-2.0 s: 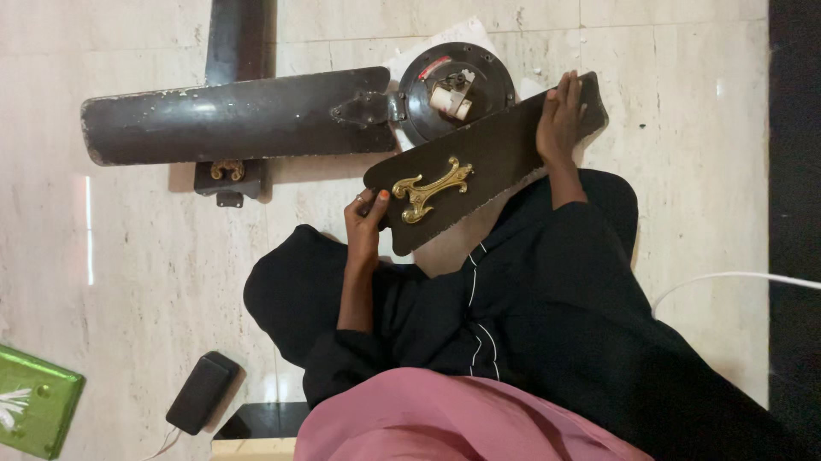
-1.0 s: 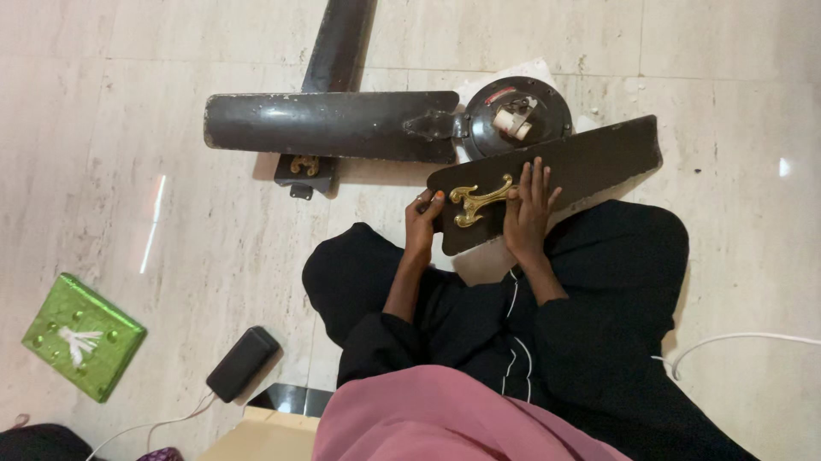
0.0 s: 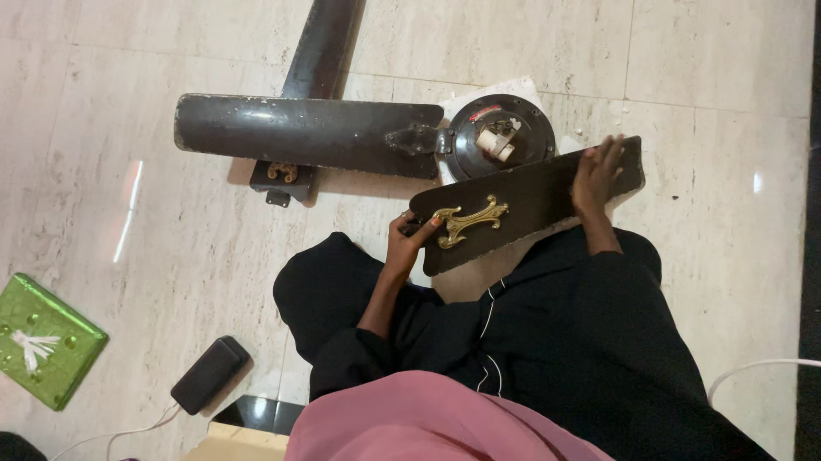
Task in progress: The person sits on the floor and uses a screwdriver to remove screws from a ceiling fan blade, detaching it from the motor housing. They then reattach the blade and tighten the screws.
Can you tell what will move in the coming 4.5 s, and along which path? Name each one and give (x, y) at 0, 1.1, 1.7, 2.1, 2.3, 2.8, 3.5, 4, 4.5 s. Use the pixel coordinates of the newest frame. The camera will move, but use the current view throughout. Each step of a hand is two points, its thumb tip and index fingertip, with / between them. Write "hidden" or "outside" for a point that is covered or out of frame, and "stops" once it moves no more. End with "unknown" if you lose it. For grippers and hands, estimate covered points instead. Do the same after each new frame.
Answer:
dark fan blade with gold ornament: (526, 201) (526, 198) (534, 201) (529, 198) (531, 200) (532, 195) (529, 192) (561, 216) (604, 209)
left hand: (436, 221)/(436, 214) (443, 225)/(441, 215) (450, 226)/(447, 215) (446, 224)/(442, 215) (445, 225)/(442, 213) (444, 222)/(441, 214) (432, 214)/(439, 208) (386, 204)/(421, 201) (416, 207)/(454, 205)
right hand: (590, 150)/(614, 132) (624, 137)/(646, 136) (523, 200)/(551, 182) (558, 174)/(586, 161) (604, 145)/(630, 142) (536, 180)/(546, 153) (478, 179)/(469, 166) (502, 212)/(503, 217) (491, 234)/(510, 250)

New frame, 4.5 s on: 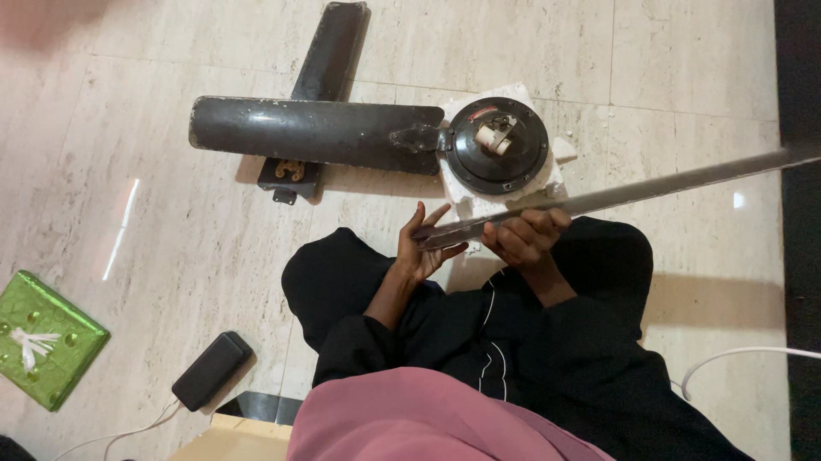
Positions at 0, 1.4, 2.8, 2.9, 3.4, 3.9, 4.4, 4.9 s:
dark fan blade with gold ornament: (590, 202) (520, 205) (522, 211) (522, 208) (520, 214) (521, 218) (522, 216) (525, 211)
blue cloth: hidden hidden (488, 231) (454, 223) hidden hidden hidden hidden
left hand: (415, 205)/(450, 206) (390, 212)/(430, 208) (424, 214)/(429, 193) (426, 216)/(431, 202) (423, 219)/(435, 212) (424, 227)/(429, 206) (423, 227)/(434, 222) (440, 237)/(442, 225)
right hand: (487, 223)/(504, 239) (401, 217)/(413, 175) (503, 213)/(518, 190) (460, 231)/(464, 202) (518, 199)/(526, 177) (624, 170)/(638, 171) (541, 191)/(558, 176) (559, 177)/(574, 161)

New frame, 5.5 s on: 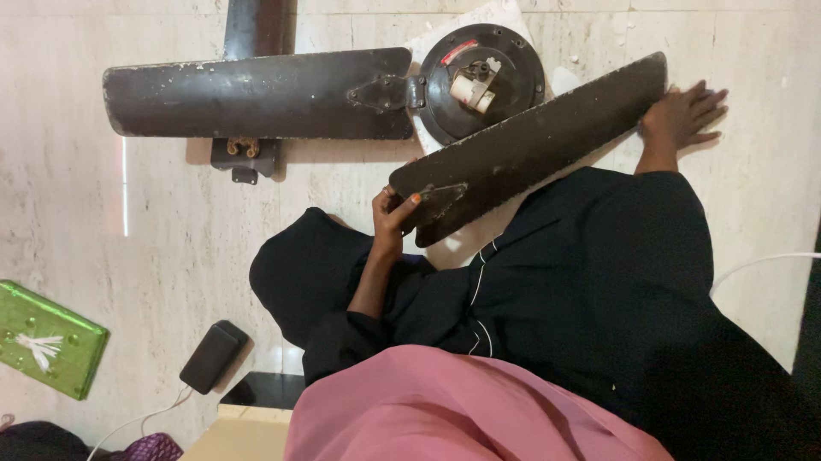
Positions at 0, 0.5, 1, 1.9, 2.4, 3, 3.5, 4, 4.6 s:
dark fan blade with gold ornament: (531, 145) (545, 170) (659, 210) (617, 262) (600, 288) (602, 278) (609, 278) (616, 277) (616, 274)
small metal screw: hidden hidden hidden (438, 210) (438, 210) (434, 207) (450, 183) (461, 186) (471, 186)
left hand: (416, 198)/(414, 169) (389, 199)/(397, 182) (460, 220)/(455, 177) (512, 207)/(501, 183) (499, 207)/(499, 194) (433, 207)/(436, 203) (444, 185)/(444, 174) (456, 187)/(461, 174) (466, 186)/(472, 172)
right hand: (672, 92)/(706, 82) (585, 104)/(597, 123) (764, 189)/(757, 224) (696, 270)/(690, 302) (538, 243)/(555, 202) (523, 229)/(536, 201) (495, 217)/(517, 170) (513, 223)/(517, 166) (510, 223)/(514, 166)

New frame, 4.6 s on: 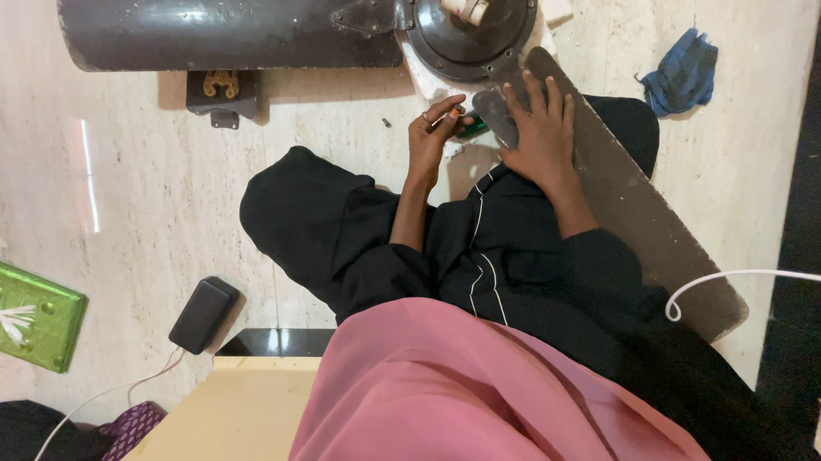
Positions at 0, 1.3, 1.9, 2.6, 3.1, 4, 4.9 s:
green and yellow screwdriver: (472, 129) hidden hidden hidden hidden (509, 142) (563, 79)
left hand: (456, 113)/(461, 97) (486, 77)/(491, 61) (499, 84)/(492, 77) (485, 77)/(486, 73) (482, 75)/(484, 72) (490, 71)/(483, 27) (487, 70)/(486, 19)
right hand: (502, 152)/(506, 87) (498, 147)/(506, 84) (501, 146)/(505, 86) (541, 101)/(542, 96) (461, 148)/(460, 122) (512, 144)/(505, 134) (578, 79)/(595, 63)

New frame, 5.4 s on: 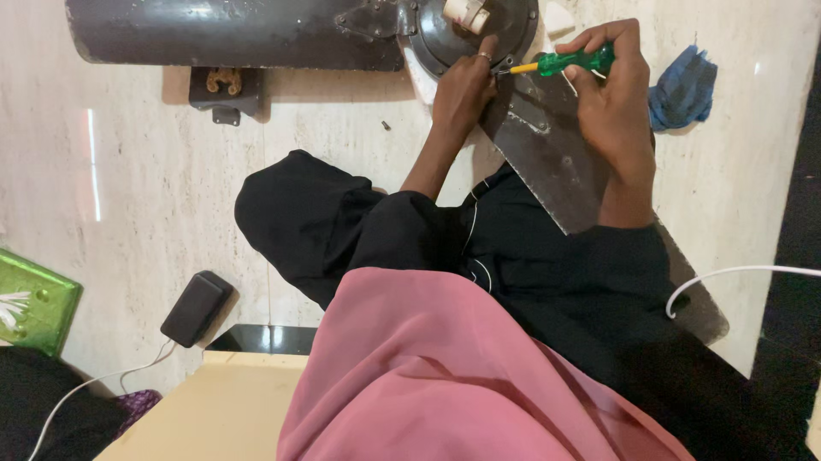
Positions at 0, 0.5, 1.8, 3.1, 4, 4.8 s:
dark fan blade with gold ornament: (593, 195) (590, 193) (579, 180) (575, 185) (565, 191) (576, 185)
green and yellow screwdriver: (557, 64) (557, 57) (534, 41) (526, 45) (524, 47) (535, 54)
left hand: (490, 82)/(490, 35) (492, 78)/(489, 75) (482, 85)/(494, 63) (503, 85)/(504, 68) stops
right hand: (568, 63)/(589, 54) (566, 56)/(590, 44) (520, 50)/(538, 30) (507, 62)/(521, 29) (508, 54)/(518, 22) (508, 65)/(536, 41)

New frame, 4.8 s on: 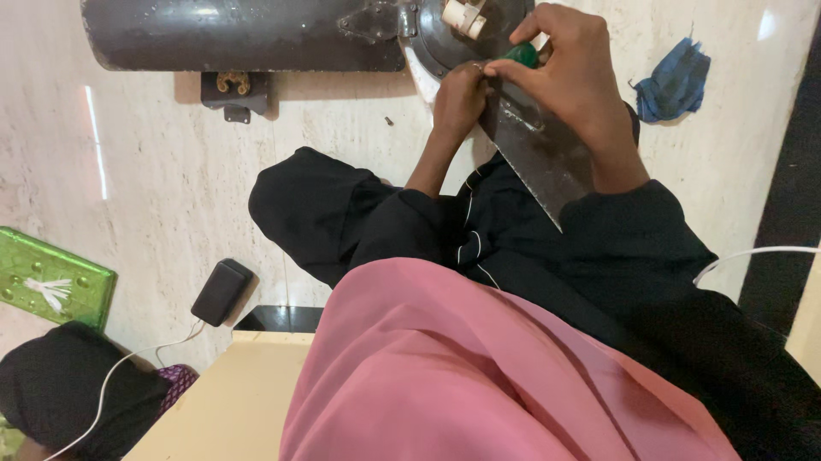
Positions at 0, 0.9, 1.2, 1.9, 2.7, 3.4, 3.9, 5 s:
dark fan blade with gold ornament: (571, 183) (589, 196) (578, 194) (570, 195) (562, 195) (572, 194) (563, 198) (545, 187)
green and yellow screwdriver: (520, 58) (634, 146) (595, 183) (586, 173) (581, 178) (616, 107) (549, 88) (531, 55)
left hand: (487, 83)/(490, 65) (463, 86)/(479, 62) (464, 85)/(478, 63) (468, 92)/(489, 59) (476, 84)/(491, 40) (481, 84)/(486, 30) (478, 85)/(494, 34) (477, 78)/(468, 28)
right hand: (492, 70)/(521, 44) (605, 78)/(600, 77) (547, 118)/(564, 94) (543, 120)/(555, 102) (538, 117)/(558, 98) (646, 27)/(644, 15) (535, 85)/(552, 64) (513, 49)/(554, 28)

